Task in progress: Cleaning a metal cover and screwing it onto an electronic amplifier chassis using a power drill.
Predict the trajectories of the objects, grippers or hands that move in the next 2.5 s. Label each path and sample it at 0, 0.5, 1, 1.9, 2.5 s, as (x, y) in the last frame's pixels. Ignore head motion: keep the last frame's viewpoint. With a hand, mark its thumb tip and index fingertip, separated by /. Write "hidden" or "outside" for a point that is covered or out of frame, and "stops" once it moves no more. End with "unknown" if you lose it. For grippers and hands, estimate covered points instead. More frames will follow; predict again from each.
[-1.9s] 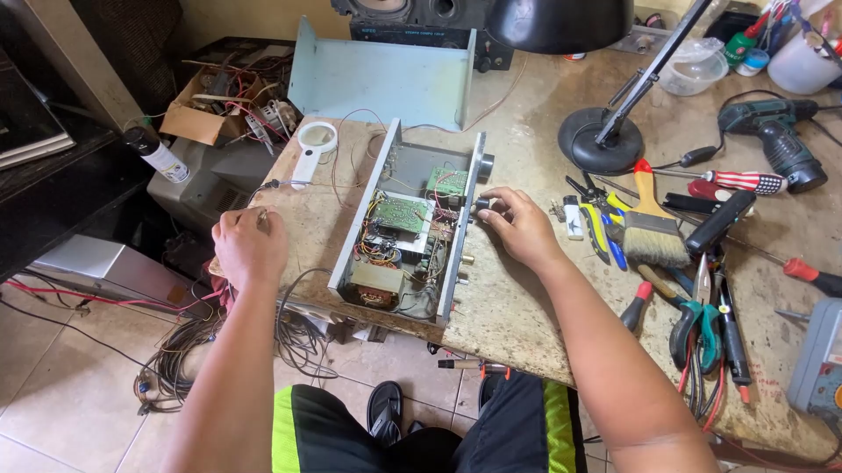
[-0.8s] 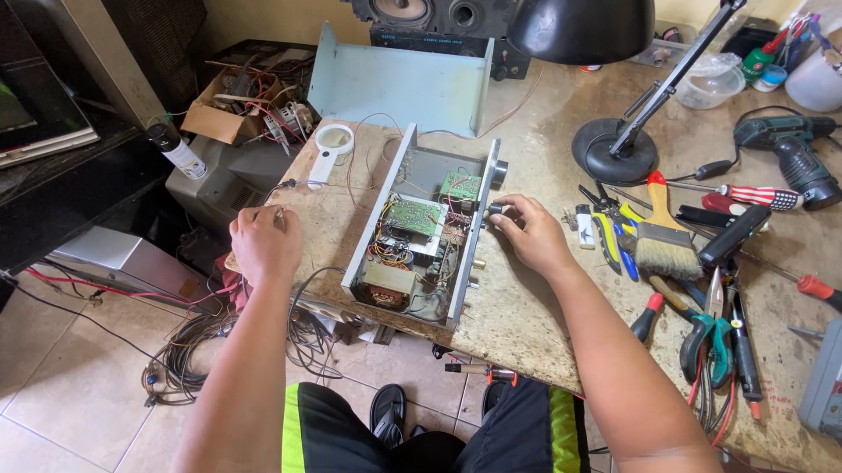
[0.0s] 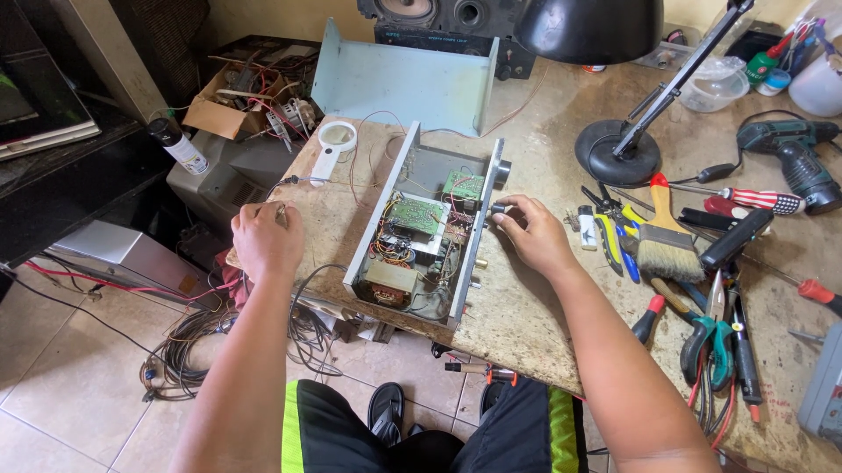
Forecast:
right hand: (496, 217)/(499, 203) (492, 222)/(500, 199) (495, 220)/(497, 200) (497, 218)/(502, 206) (513, 206)/(514, 209)

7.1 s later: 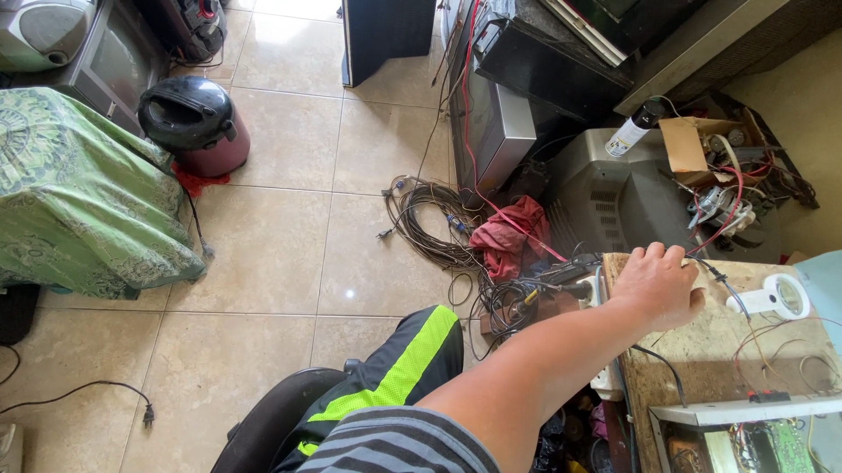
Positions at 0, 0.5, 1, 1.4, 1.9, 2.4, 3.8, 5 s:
left hand: (705, 291)/(687, 280) (704, 289)/(686, 278) (697, 298)/(681, 283) (677, 295)/(665, 295) (684, 288)/(656, 293) (679, 285)/(656, 277) (678, 287)/(662, 281) (681, 298)/(674, 286)

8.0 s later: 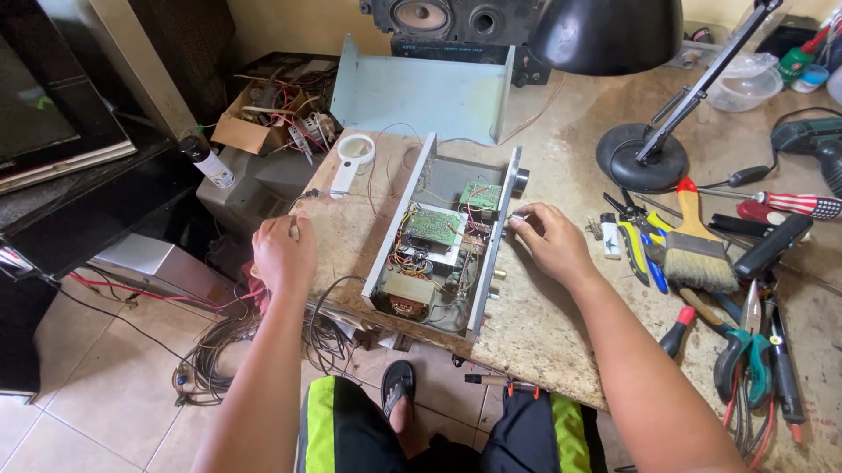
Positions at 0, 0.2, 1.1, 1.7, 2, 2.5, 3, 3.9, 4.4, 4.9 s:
grey metal amplifier cover: (421, 96) (421, 96) (412, 95) (375, 36) (355, 46) (384, 130) (392, 153) (173, 432) outside outside
left hand: (302, 220)/(297, 225) (287, 210)/(282, 211) (339, 75)/(346, 91) (312, 74)/(277, 12) (306, 119)/(264, 35) (355, 210)/(328, 160) (354, 259)/(385, 255) unknown
right hand: (513, 221)/(518, 214) (528, 205)/(531, 197) (528, 218)/(529, 213) (517, 221)/(519, 211) (526, 214)/(531, 204) (466, 144)/(464, 138) (445, 169)/(450, 150) (252, 351)/(219, 344) (415, 231)/(412, 205) (527, 329)/(529, 303)

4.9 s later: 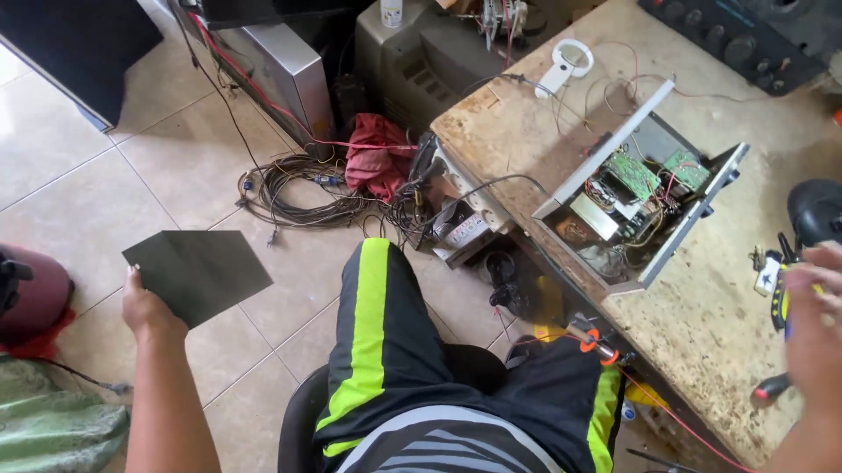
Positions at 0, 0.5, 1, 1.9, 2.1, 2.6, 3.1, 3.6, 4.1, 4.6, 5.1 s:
grey metal amplifier cover: (200, 273) (245, 236) (260, 245) (208, 230) (249, 283) (321, 290) (356, 299) (375, 328) (371, 305) (339, 291) (334, 272)
red cleaning cloth: (378, 155) (378, 155) (372, 153) (253, 255) (283, 315) (335, 331) (399, 317) (416, 331) (417, 309) (374, 284) (332, 320)
left hand: (133, 266)/(149, 262) (192, 268)/(215, 251) (218, 268)/(238, 258) (173, 237)/(221, 234) (225, 266)/(270, 270) (297, 280)/(321, 294) (334, 275)/(358, 285) (361, 296)/(360, 308) (327, 298)/(363, 303) (295, 304)/(308, 289) (297, 312)/(301, 292)
right hand: (741, 282)/(756, 262) (383, 247)/(385, 240) (346, 184)/(365, 168) (223, 268)/(220, 256) (249, 275)/(252, 255) (324, 308)/(342, 275) (386, 303)/(393, 304) (397, 303)/(393, 280) (399, 319)/(403, 293) (373, 297)/(383, 271) (300, 346)/(307, 300)

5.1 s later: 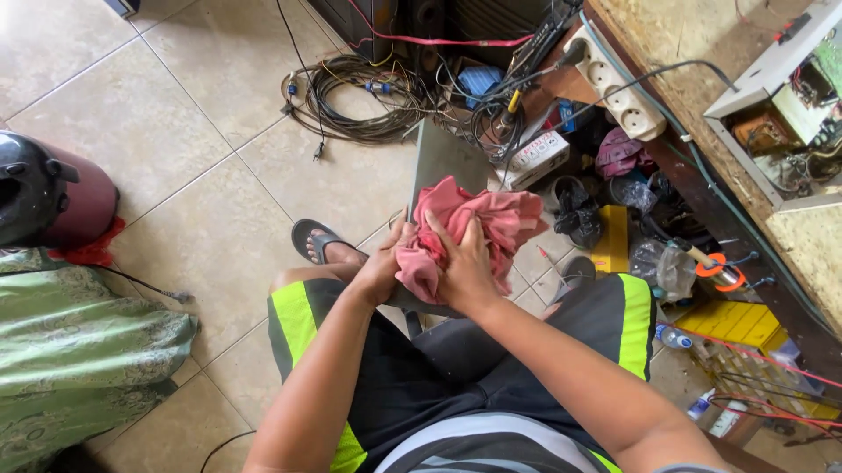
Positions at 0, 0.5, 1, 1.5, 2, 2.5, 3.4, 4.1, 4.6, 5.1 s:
grey metal amplifier cover: (445, 184) (431, 235) (434, 233) (410, 212) (371, 166) (419, 192) (388, 160) (432, 172) (438, 229) (424, 240)
red cleaning cloth: (463, 234) (427, 143) (443, 124) (447, 189) (479, 232) (447, 205) (418, 256) (479, 218) (481, 133) (495, 198)
left hand: (408, 225)/(402, 205) (428, 257)/(402, 202) (422, 271)/(404, 220) (392, 213)/(375, 203) (353, 186)/(324, 179) (399, 197)/(400, 198) (391, 194)/(406, 190) (399, 192)/(394, 180) (423, 222)/(415, 190) (400, 235)/(404, 206)
right hand: (418, 262)/(427, 212) (409, 141)/(436, 125) (444, 123)/(453, 128) (444, 185)/(452, 180) (502, 211)/(499, 196) (470, 190)/(446, 195) (415, 257)/(410, 254) (429, 267)/(426, 236) (459, 128)/(462, 107) (483, 155)/(480, 152)

